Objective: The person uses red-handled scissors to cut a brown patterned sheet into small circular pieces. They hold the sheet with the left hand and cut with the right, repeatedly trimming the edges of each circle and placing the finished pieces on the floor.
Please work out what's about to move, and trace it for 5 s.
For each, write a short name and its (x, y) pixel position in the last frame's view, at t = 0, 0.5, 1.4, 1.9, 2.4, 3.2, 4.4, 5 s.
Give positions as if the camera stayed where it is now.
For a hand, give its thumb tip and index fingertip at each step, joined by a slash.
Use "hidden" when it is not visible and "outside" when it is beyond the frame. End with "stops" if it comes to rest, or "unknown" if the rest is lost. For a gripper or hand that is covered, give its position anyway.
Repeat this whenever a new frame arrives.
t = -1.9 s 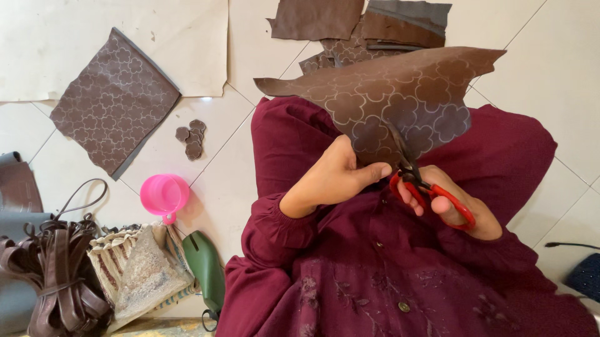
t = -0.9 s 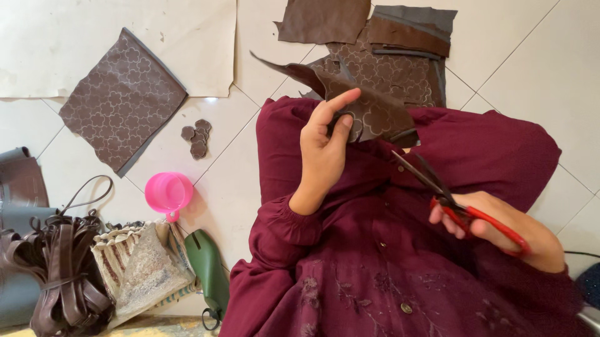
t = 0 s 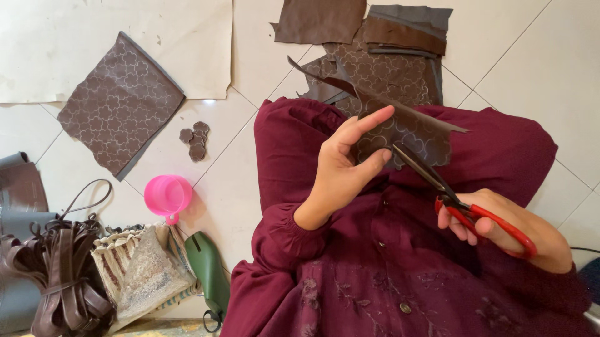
red-handled scissors: (452, 200) (448, 202) (442, 202) (431, 198) (426, 196) (434, 197) (441, 189) (448, 187)
brown flower-patterned sheet: (394, 120) (394, 128) (393, 123) (401, 131) (410, 141) (420, 149) (428, 154) (432, 153)
left hand: (387, 156)/(391, 110) (384, 158)/(390, 112) (387, 159)/(388, 116) (397, 165)/(393, 116) (401, 172)/(393, 118) (398, 179)/(394, 120) (390, 185)/(394, 124) (382, 188)/(389, 129)
right hand: (488, 222)/(449, 223) (475, 229)/(450, 227) (484, 216)/(440, 229) (457, 222)/(420, 218) (463, 225)/(417, 217) (464, 224)/(428, 212) (466, 221)/(432, 193) (457, 204)/(448, 184)

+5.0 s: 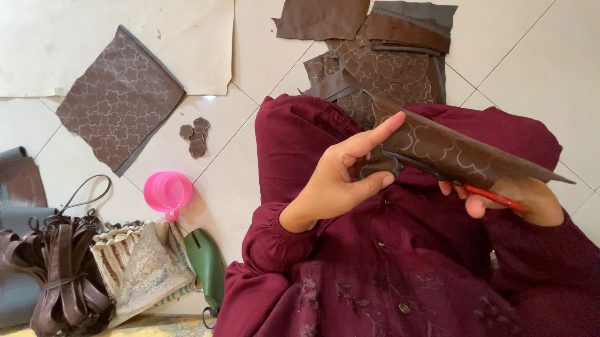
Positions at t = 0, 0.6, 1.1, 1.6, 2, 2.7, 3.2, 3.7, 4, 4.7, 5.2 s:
red-handled scissors: (454, 183) (466, 187) (448, 182) (450, 183) (444, 180) (438, 178) (433, 176) (429, 175) (424, 172) (468, 130) (461, 139)
brown flower-patterned sheet: (441, 146) (446, 149) (444, 150) (444, 148) (436, 146) (441, 148) (438, 146) (440, 146) (443, 144) (414, 79) (414, 79)
left hand: (388, 182)/(396, 121) (388, 186)/(403, 126) (387, 180)/(400, 120) (386, 179)/(402, 119) (381, 178)/(401, 117) (387, 179)/(410, 119) (388, 177)/(411, 119) (390, 172)/(412, 115) (388, 172)/(412, 110) (415, 132)/(417, 138) (419, 135)/(421, 129)
right hand: (463, 200)/(453, 179) (487, 187)/(455, 179) (470, 203)/(445, 182) (496, 200)/(456, 182) (478, 193)/(440, 179) (461, 205)/(429, 176) (460, 193)/(430, 192) (457, 192)/(423, 196) (446, 187)/(421, 197) (431, 149)/(430, 142) (424, 157)/(420, 155)

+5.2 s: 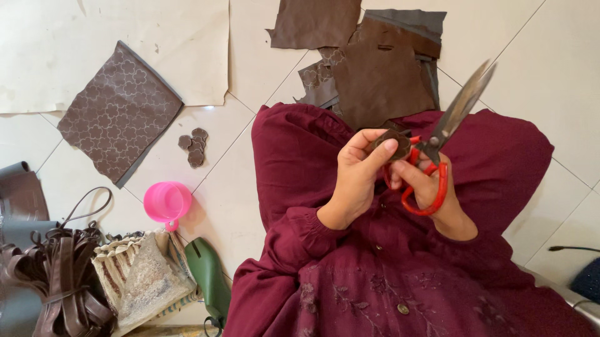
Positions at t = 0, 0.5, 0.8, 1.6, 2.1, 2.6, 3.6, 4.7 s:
red-handled scissors: (434, 144) (420, 173) (418, 183) (417, 188) (419, 176) (446, 157) (391, 163) (400, 175)
small round brown piece: (393, 145) (391, 155) (386, 159) (384, 163) (390, 160) (405, 165) (348, 171) (372, 175)
left hand: (389, 142)/(392, 136) (397, 156)/(394, 154) (394, 159)/(386, 162) (395, 164)/(389, 166) (398, 162)/(393, 161) (400, 172)/(403, 163) (342, 179)/(344, 166) (364, 167)/(367, 163)
right hand: (399, 163)/(396, 161) (421, 208)/(398, 176) (425, 216)/(396, 186) (434, 212)/(402, 203) (422, 203)/(406, 192) (412, 174)/(408, 169) (366, 181)/(374, 178) (375, 191)/(375, 178)

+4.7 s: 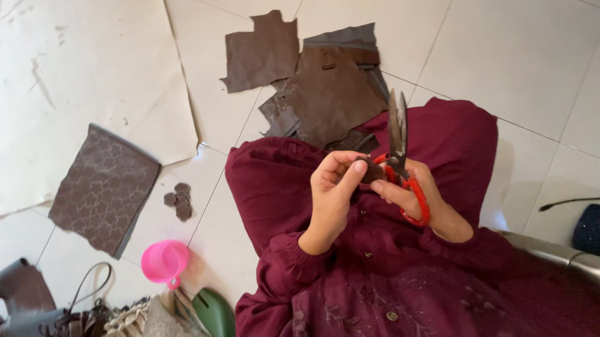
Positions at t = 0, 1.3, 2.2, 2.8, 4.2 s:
red-handled scissors: (397, 163) (367, 181) (369, 185) (372, 184) (391, 182)
small round brown piece: (369, 170) (327, 164) (327, 168) (328, 172) (326, 175)
left hand: (358, 164)/(361, 159) (339, 166)/(319, 145) (342, 170)/(320, 148) (341, 175)/(323, 154) (336, 180)/(323, 162)
right hand: (377, 186)/(373, 174) (373, 211)/(354, 191) (384, 207)/(369, 204) (385, 209)/(378, 207) (402, 209)/(405, 200)

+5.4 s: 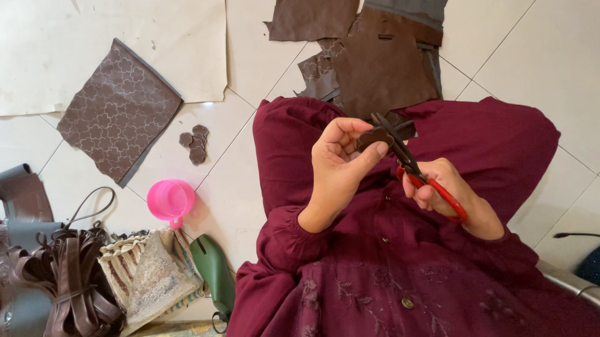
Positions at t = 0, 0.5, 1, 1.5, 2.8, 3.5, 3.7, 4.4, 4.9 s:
red-handled scissors: (412, 169) (410, 168) (409, 163) (438, 126) (449, 119) (465, 101) (465, 100) (403, 160) (406, 166)
brown flower-patterned sheet: (384, 71) (384, 71) (384, 71) (384, 71) (380, 65) (387, 105) (399, 117) (326, 104) (342, 120)
small round brown piece: (374, 141) (375, 141) (375, 139) (308, 103) (180, 157) stops
left hand: (381, 147)/(368, 128) (383, 146)/(373, 129) (383, 146)/(373, 130) (304, 101)/(309, 92) (373, 76)/(359, 67) (387, 129)/(383, 114) (389, 141)/(398, 132) (373, 127)/(387, 134) (392, 145)/(401, 147)
right hand: (425, 193)/(413, 195) (444, 193)/(405, 196) (439, 179)/(412, 194) (455, 130)/(408, 149) (441, 110)/(416, 128) (431, 121)/(421, 105) (426, 126)/(422, 110) (398, 190)/(381, 171) (408, 191)/(387, 175)

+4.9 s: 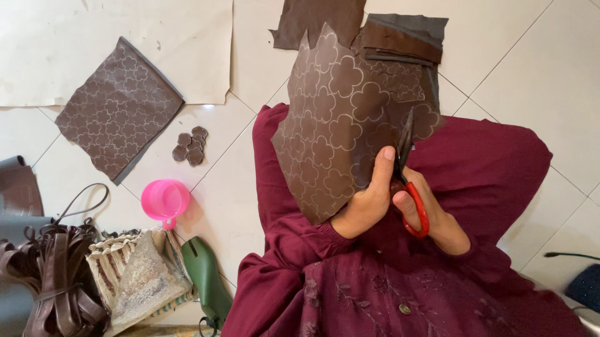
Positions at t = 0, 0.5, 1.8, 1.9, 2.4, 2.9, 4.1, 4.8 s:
red-handled scissors: (400, 174) (398, 174) (402, 173) (402, 173) (407, 170) (404, 171) (405, 169) (438, 147)
brown flower-patterned sheet: (339, 124) (331, 131) (331, 132) (333, 131) (331, 127) (328, 130) (334, 130) (322, 117)
left hand: (388, 152)/(396, 155) (381, 157)/(401, 172) (380, 153)/(392, 187) (374, 156)/(384, 191) (373, 155)/(388, 155) (379, 155)/(398, 186) (379, 155)/(397, 189) (360, 120)/(366, 109)
right hand: (402, 198)/(382, 182) (408, 199)/(382, 187) (414, 202)/(389, 188) (415, 198)/(390, 189) (420, 199)/(400, 192) (423, 200)/(391, 194) (439, 188)/(398, 200) (477, 155)/(423, 179)

